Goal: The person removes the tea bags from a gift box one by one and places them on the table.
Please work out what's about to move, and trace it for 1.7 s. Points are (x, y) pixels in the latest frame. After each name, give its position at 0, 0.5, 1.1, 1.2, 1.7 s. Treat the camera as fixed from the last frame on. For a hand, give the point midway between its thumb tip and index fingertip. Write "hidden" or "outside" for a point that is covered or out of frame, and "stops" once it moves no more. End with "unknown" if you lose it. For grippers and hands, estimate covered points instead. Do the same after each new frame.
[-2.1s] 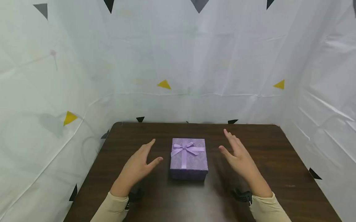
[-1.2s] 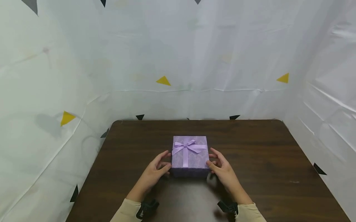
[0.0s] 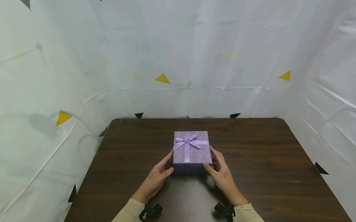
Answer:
purple gift box lid with bow: (192, 148) (192, 146) (187, 143) (186, 143) (173, 140)
left hand: (176, 157) (175, 157) (170, 153) (169, 152) (158, 150)
right hand: (207, 153) (207, 152) (203, 149) (202, 148) (191, 146)

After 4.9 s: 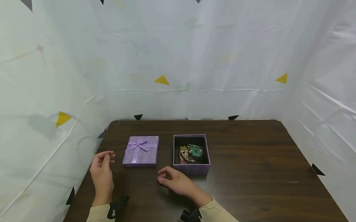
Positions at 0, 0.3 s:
left hand: (115, 151) (136, 146)
right hand: (160, 174) (169, 165)

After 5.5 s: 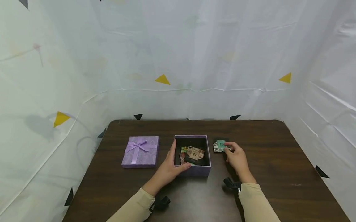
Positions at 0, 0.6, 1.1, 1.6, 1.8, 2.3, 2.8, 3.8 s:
right hand: (223, 144) (222, 145) (226, 144) (223, 141) (217, 141) (198, 143) (189, 144) (187, 154)

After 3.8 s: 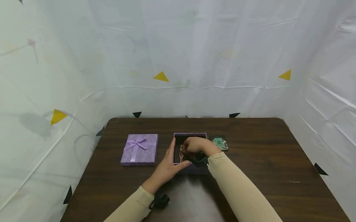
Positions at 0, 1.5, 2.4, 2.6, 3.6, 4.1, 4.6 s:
beige and black tea bag: hidden hidden (200, 136) (218, 126) (248, 142) (243, 146) (241, 143)
right hand: (186, 152) (190, 144) (207, 131) (220, 129) (249, 139) (240, 146) (239, 144)

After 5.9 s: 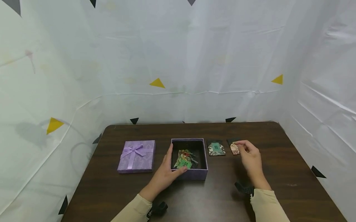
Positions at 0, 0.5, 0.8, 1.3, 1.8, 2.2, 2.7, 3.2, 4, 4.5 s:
green and black tea bag: (184, 161) (184, 161) (184, 161) (184, 161) (184, 161) (184, 161) (183, 163) (183, 158) (184, 151) (199, 137)
right hand: (235, 142) (212, 141) (200, 142) (189, 146) (183, 149) (181, 150) (181, 154) (184, 161) (187, 145) (202, 136)

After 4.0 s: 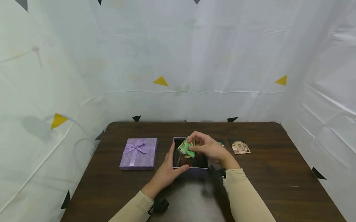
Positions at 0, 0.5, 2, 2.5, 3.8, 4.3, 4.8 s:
green and black tea bag: (186, 149) (201, 136) (258, 144) stops
right hand: (190, 144) (204, 135) (258, 145) (254, 145) (258, 140) (209, 134) (187, 138)

